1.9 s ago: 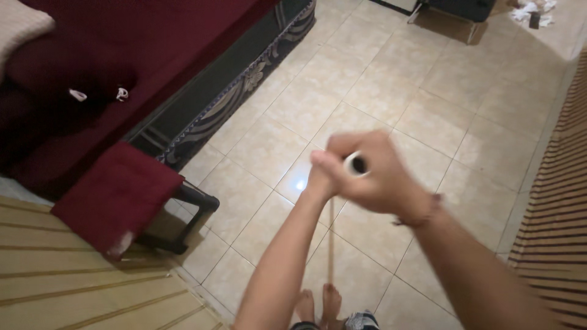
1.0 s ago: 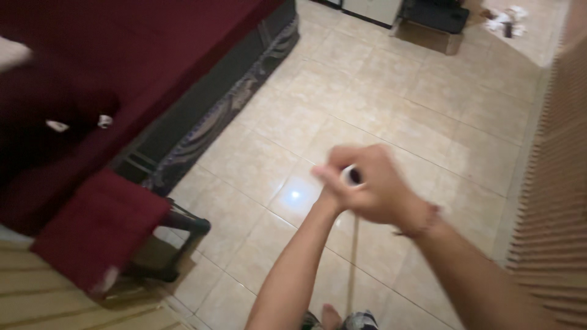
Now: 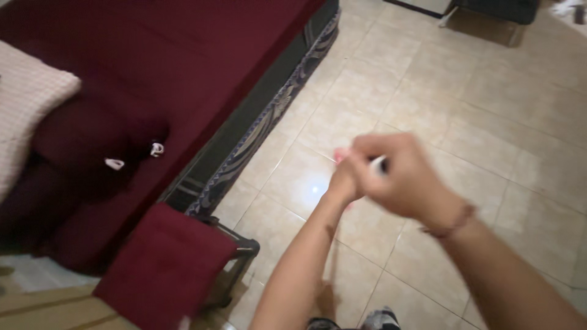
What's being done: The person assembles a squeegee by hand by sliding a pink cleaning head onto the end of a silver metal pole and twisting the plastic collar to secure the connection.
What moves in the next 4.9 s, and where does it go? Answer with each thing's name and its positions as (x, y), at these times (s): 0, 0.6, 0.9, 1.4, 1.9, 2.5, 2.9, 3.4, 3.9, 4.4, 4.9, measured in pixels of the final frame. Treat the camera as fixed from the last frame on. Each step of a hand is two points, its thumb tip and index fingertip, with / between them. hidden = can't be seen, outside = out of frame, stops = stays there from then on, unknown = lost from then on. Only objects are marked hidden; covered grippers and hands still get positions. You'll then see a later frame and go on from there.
broom with pink head and silver pole: (353, 174) (363, 173) (429, 168) (483, 152) (468, 182) (421, 117) (289, 127) (291, 75) (298, 77) (417, 30) (355, 76)
left hand: (374, 162)/(377, 162) (378, 177)/(376, 179) (428, 179)/(424, 182) (465, 167)/(464, 168) (463, 189)/(458, 192) (430, 142)/(415, 140) (313, 142)/(306, 141) (322, 91)/(327, 82) (319, 96)/(315, 94) (437, 41)/(430, 36) (365, 96)/(362, 97)
right hand: (349, 152)/(357, 169) (429, 127)/(427, 149) (498, 127)/(507, 155) outside (583, 122)/(577, 155) (506, 40)/(494, 66) (329, 85)/(327, 101) (263, 38)/(271, 47) (329, 35)/(328, 49) outside (405, 40)/(404, 50)

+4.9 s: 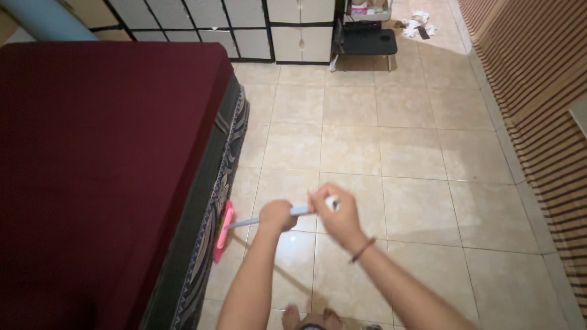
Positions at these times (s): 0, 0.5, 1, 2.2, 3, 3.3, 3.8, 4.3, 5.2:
broom with pink head and silver pole: (275, 215) (323, 165) (277, 164) outside outside outside outside outside outside
left hand: (295, 214)/(292, 215) (347, 166)/(350, 161) (305, 170)/(304, 171) outside outside outside outside outside outside
right hand: (314, 187)/(317, 198) (311, 143)/(316, 149) (312, 114)/(312, 130) outside unknown

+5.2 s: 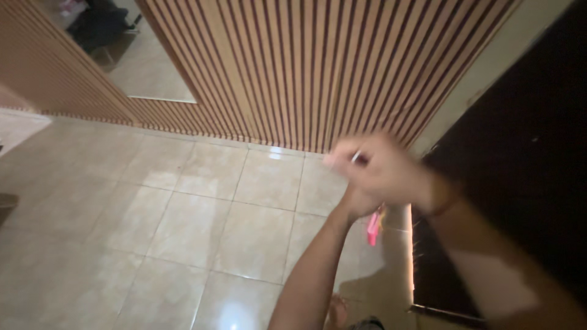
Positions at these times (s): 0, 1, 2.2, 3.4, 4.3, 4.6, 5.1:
broom with pink head and silver pole: (369, 194) (368, 90) (223, 57) (195, 100) (164, 240) (146, 258) (129, 266)
left hand: (392, 187)/(399, 170) (385, 97)/(384, 90) (241, 75)/(233, 73) (207, 112)/(201, 109) (175, 226)/(169, 225) (166, 231)/(160, 230) (150, 250)/(151, 248)
right hand: (329, 164)/(337, 175) (344, 54)/(353, 57) (212, 31)/(217, 37) (189, 86)/(192, 89) (115, 229)/(140, 230) (133, 268)/(141, 261) (49, 219)/(81, 218)

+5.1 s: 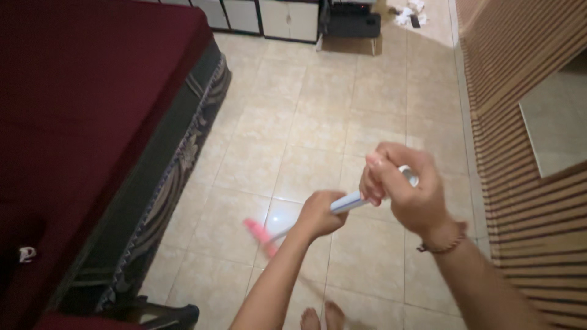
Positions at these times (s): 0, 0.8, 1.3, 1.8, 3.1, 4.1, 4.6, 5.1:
broom with pink head and silver pole: (328, 211) (326, 180) (291, 139) (183, 128) (225, 114) (232, 122) (197, 104) (139, 155)
left hand: (342, 210)/(344, 209) (341, 184)/(330, 183) (306, 152)/(306, 144) (214, 142)/(210, 140) (249, 130)/(250, 132) (255, 140)/(256, 141) (231, 125)/(233, 122) (178, 171)/(179, 171)
right hand: (376, 158)/(380, 184) (362, 118)/(368, 148) (249, 146)/(258, 149) (191, 92)/(194, 105) (223, 55)/(229, 78) (233, 66)/(241, 89) (155, 57)/(159, 75) (129, 106)/(129, 127)

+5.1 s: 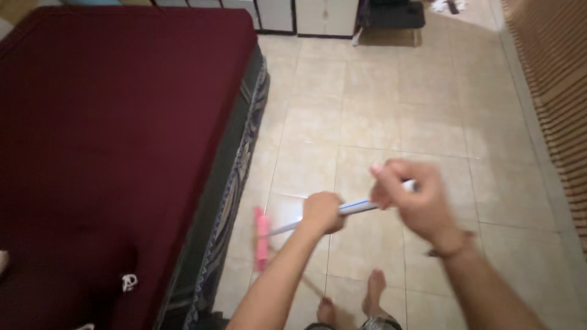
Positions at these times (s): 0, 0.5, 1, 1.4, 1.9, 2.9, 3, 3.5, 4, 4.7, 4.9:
broom with pink head and silver pole: (328, 214) (388, 197) (438, 247) (562, 306) outside outside outside outside outside hidden outside
left hand: (341, 218)/(337, 217) (405, 202)/(400, 197) (430, 239)/(424, 238) (564, 310)/(556, 293) outside outside outside outside outside unknown
right hand: (380, 172)/(381, 199) (383, 209)/(389, 214) (524, 271)/(513, 287) outside outside outside outside unknown

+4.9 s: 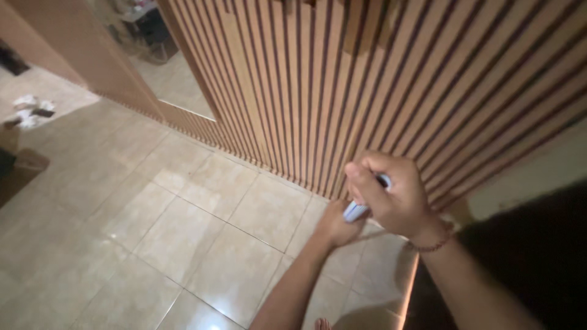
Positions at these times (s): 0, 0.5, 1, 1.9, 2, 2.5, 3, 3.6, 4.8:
broom with pink head and silver pole: (352, 213) (299, 179) (228, 149) (191, 122) (186, 133) (185, 128) (208, 186) (286, 312) (315, 224)
left hand: (364, 216)/(360, 215) (317, 183)/(317, 180) (256, 158)/(256, 160) (216, 130)/(215, 134) (215, 142)/(215, 141) (199, 133)/(200, 141) (209, 176)/(197, 177) (270, 291)/(265, 289) (301, 225)/(293, 221)
right hand: (350, 177)/(360, 200) (325, 150)/(323, 146) (208, 94)/(219, 112) (169, 79)/(175, 87) (177, 115)/(184, 119) (139, 44)/(161, 59) (201, 177)/(212, 175) (247, 256)/(274, 254) (296, 177)/(319, 176)

